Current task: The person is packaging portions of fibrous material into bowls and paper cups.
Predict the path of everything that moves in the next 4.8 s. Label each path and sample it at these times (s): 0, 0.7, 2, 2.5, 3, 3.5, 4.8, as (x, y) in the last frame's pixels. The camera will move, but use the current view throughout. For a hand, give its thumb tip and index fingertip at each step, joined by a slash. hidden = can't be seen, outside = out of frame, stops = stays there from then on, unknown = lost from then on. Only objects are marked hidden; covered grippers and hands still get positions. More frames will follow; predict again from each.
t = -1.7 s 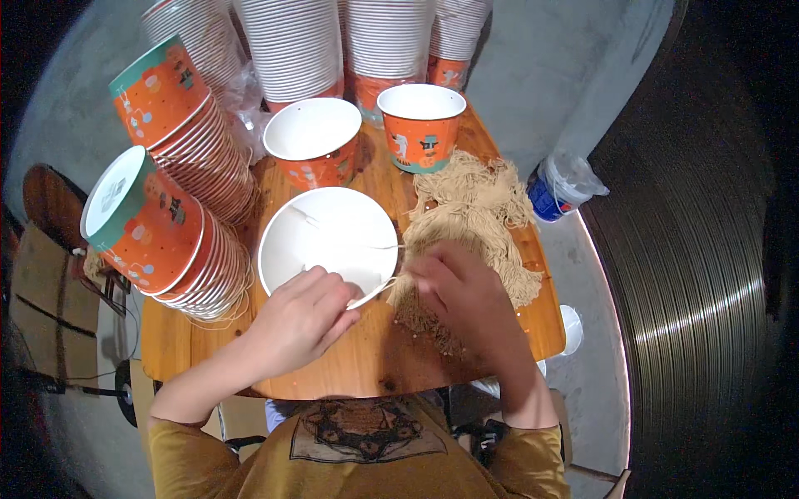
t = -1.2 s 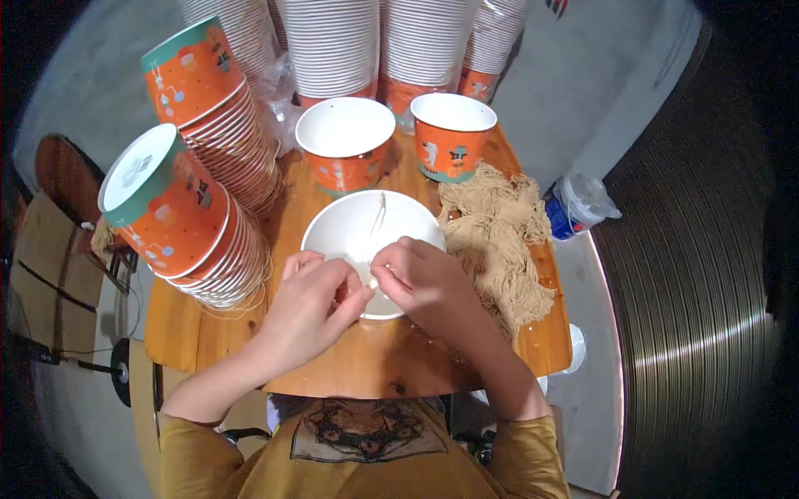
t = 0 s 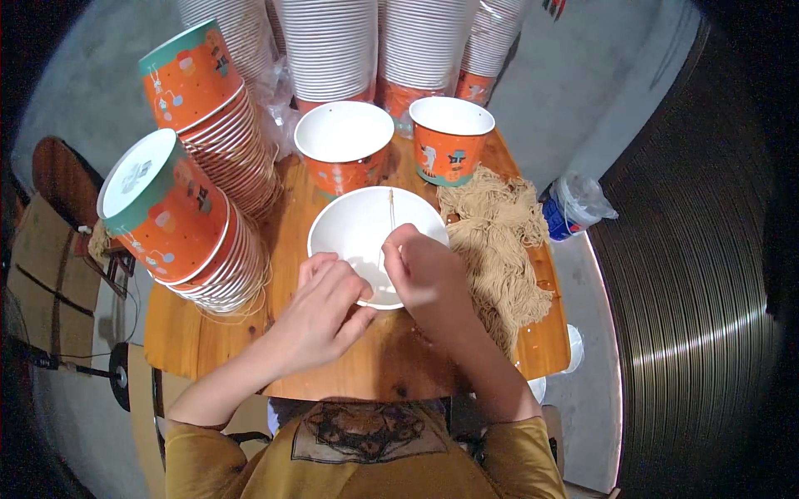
orange paper bowl with teal base: (377, 247) (217, 331) (154, 198) stops
orange paper bowl with teal base: (345, 147) (345, 147) (340, 145) (334, 206) stops
left hand: (366, 312)/(360, 297) (107, 293)/(109, 232) (329, 178)/(336, 160) (317, 264)/(330, 240) (325, 269)/(333, 244) (353, 320)/(366, 302) (387, 322)/(393, 304)
right hand: (394, 248)/(398, 248) (300, 283)/(305, 278) (449, 239)/(448, 234) (441, 221)/(441, 219) (405, 259)/(406, 254) (480, 227)/(481, 224) (422, 327)/(427, 318)

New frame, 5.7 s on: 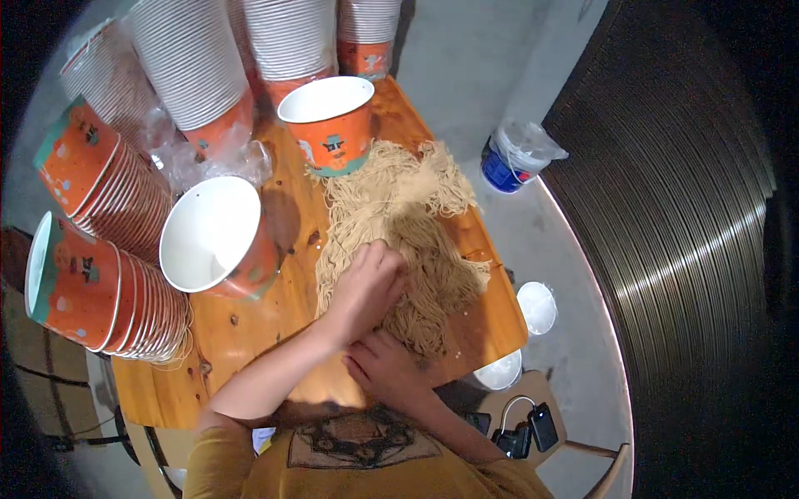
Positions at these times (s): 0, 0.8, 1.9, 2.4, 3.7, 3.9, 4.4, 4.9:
orange paper bowl with teal base: (220, 238) (220, 238) (213, 257) (211, 258) (205, 285) (206, 283) (212, 287) (202, 301)
length of beige twine: hidden (278, 391) (252, 286) (245, 285) (259, 281) (260, 269) (260, 273) (269, 284)
left hand: (400, 277)/(396, 269) (274, 394)/(266, 388) (218, 302)/(215, 266) (219, 301)/(217, 261) (252, 269)/(251, 270) (255, 268)/(254, 264) (268, 284)/(266, 278) (264, 300)/(261, 292)
right hand: (349, 362)/(351, 351) (289, 396)/(288, 384) (251, 287)/(252, 288) (248, 291)/(253, 286) (264, 285)/(269, 260) (268, 276)/(276, 270) (268, 261)/(263, 268) (278, 266)/(274, 279)

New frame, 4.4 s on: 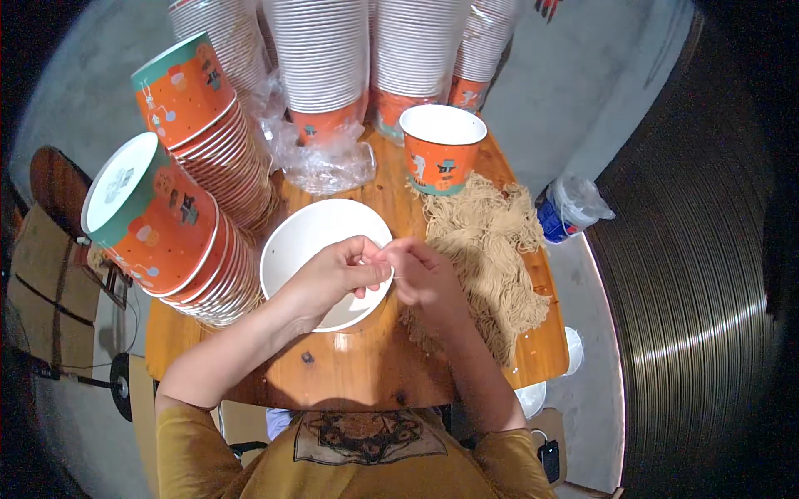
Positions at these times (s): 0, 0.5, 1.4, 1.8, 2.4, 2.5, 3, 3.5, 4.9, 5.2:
orange paper bowl with teal base: (327, 264) (321, 276) (347, 270) stops
length of beige twine: (382, 262) (390, 274) (402, 287) (404, 284) (390, 291) (379, 295) (396, 283) (401, 279) (389, 285) (397, 285)
left hand: (389, 274)/(384, 269) (382, 287)/(380, 279) (390, 283)/(390, 286) (391, 281)/(390, 285) (389, 276)/(390, 277) (392, 278)/(393, 278) (386, 285)/(389, 263) (386, 285)/(392, 256) (384, 289)/(380, 277) (387, 284)/(388, 263)
right hand: (394, 253)/(385, 258) (403, 259)/(394, 270) (410, 261)/(404, 257) (416, 296)/(418, 286) (390, 307)/(394, 301) (386, 307)/(389, 302) (415, 274)/(414, 269) (395, 284)/(405, 272) (392, 292)/(400, 284) (393, 291)/(401, 285)

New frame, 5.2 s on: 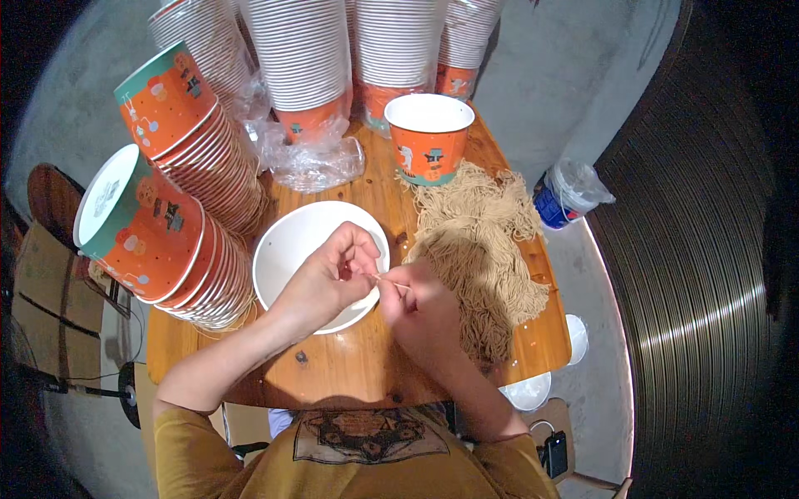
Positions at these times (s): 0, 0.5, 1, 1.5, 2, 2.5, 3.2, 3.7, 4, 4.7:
length of beige twine: (385, 281) (386, 277) (384, 283) (386, 285) (387, 285) (386, 287) (385, 294) (392, 294) (395, 298) (381, 296)
left hand: (373, 280)/(374, 258) (378, 284)/(379, 249) (382, 282)/(378, 249) (379, 288)/(379, 257) (376, 285)/(375, 257) (377, 286)/(377, 258) (367, 295)/(369, 288) (373, 294)/(371, 290) (373, 290)/(371, 285) (361, 306)/(352, 289)
right hand: (381, 286)/(389, 280) (390, 279)/(394, 270) (397, 291)/(398, 278) (391, 283)/(398, 279) (395, 289)/(401, 280) (395, 286)/(400, 280) (402, 293)/(405, 283) (389, 301)/(395, 287) (398, 306)/(407, 296) (412, 315)/(417, 305)

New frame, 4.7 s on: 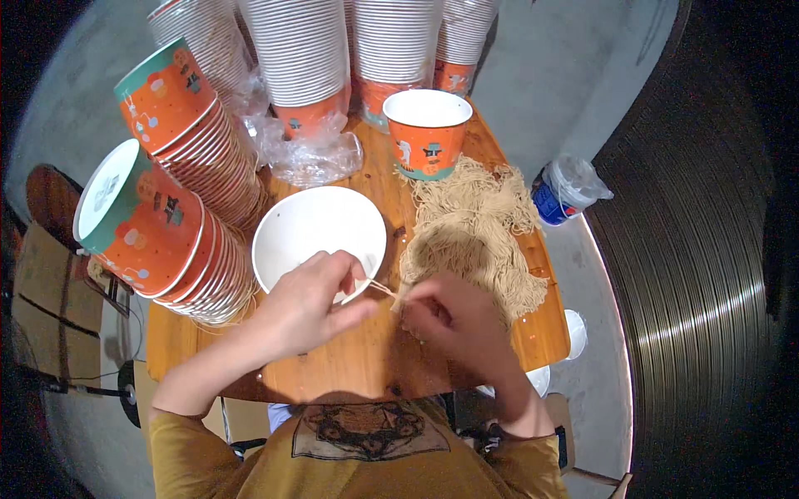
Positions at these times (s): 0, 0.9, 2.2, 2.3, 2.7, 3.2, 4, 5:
orange paper bowl with teal base: (320, 248) (358, 245) (333, 248) (334, 250) (333, 251) (333, 251) (338, 252) (331, 252)
length of beige twine: (381, 288) (360, 246) (375, 214) (372, 226) (396, 210) (380, 216) (389, 215) (386, 213)
left hand: (361, 298)/(351, 282) (340, 291)/(330, 290) (271, 246)/(279, 233) (284, 243)/(292, 226) (391, 294)/(382, 252) (380, 262)/(380, 244) (371, 295)/(367, 268) (353, 290)/(366, 260)
right hand: (411, 307)/(416, 297) (370, 240)/(375, 235) (471, 198)/(461, 198) (456, 204)/(447, 204) (432, 205)/(418, 193) (413, 251)/(411, 227) (407, 294)/(414, 290) (390, 287)/(402, 285)

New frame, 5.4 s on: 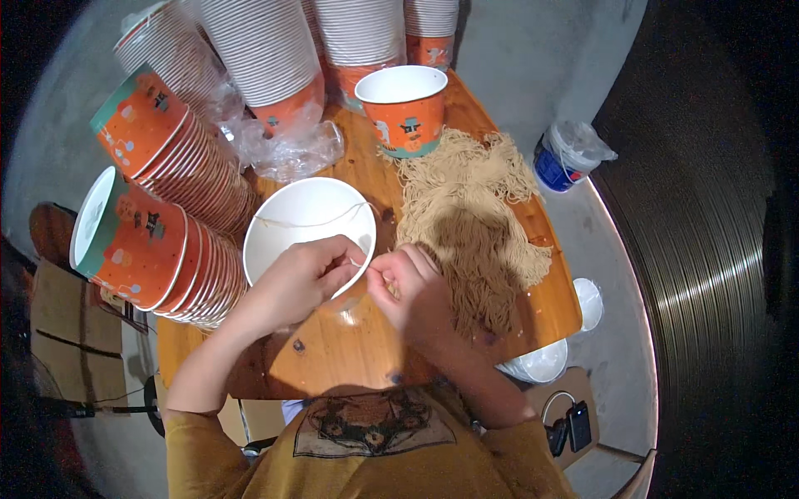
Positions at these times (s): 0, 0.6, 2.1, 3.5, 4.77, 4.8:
length of beige twine: (356, 206) (363, 206) (292, 231) (391, 254) (386, 266) (386, 266)
left hand: (350, 268)/(356, 258) (356, 249)/(354, 248) (383, 252)/(389, 249) (380, 263)/(385, 245) (378, 263)/(375, 257) (378, 261)/(376, 254)
right hand: (374, 274)/(383, 270) (381, 273)/(388, 271) (375, 238)/(369, 233) (401, 265)/(406, 250) (393, 269)/(396, 266) (391, 271)/(396, 265)

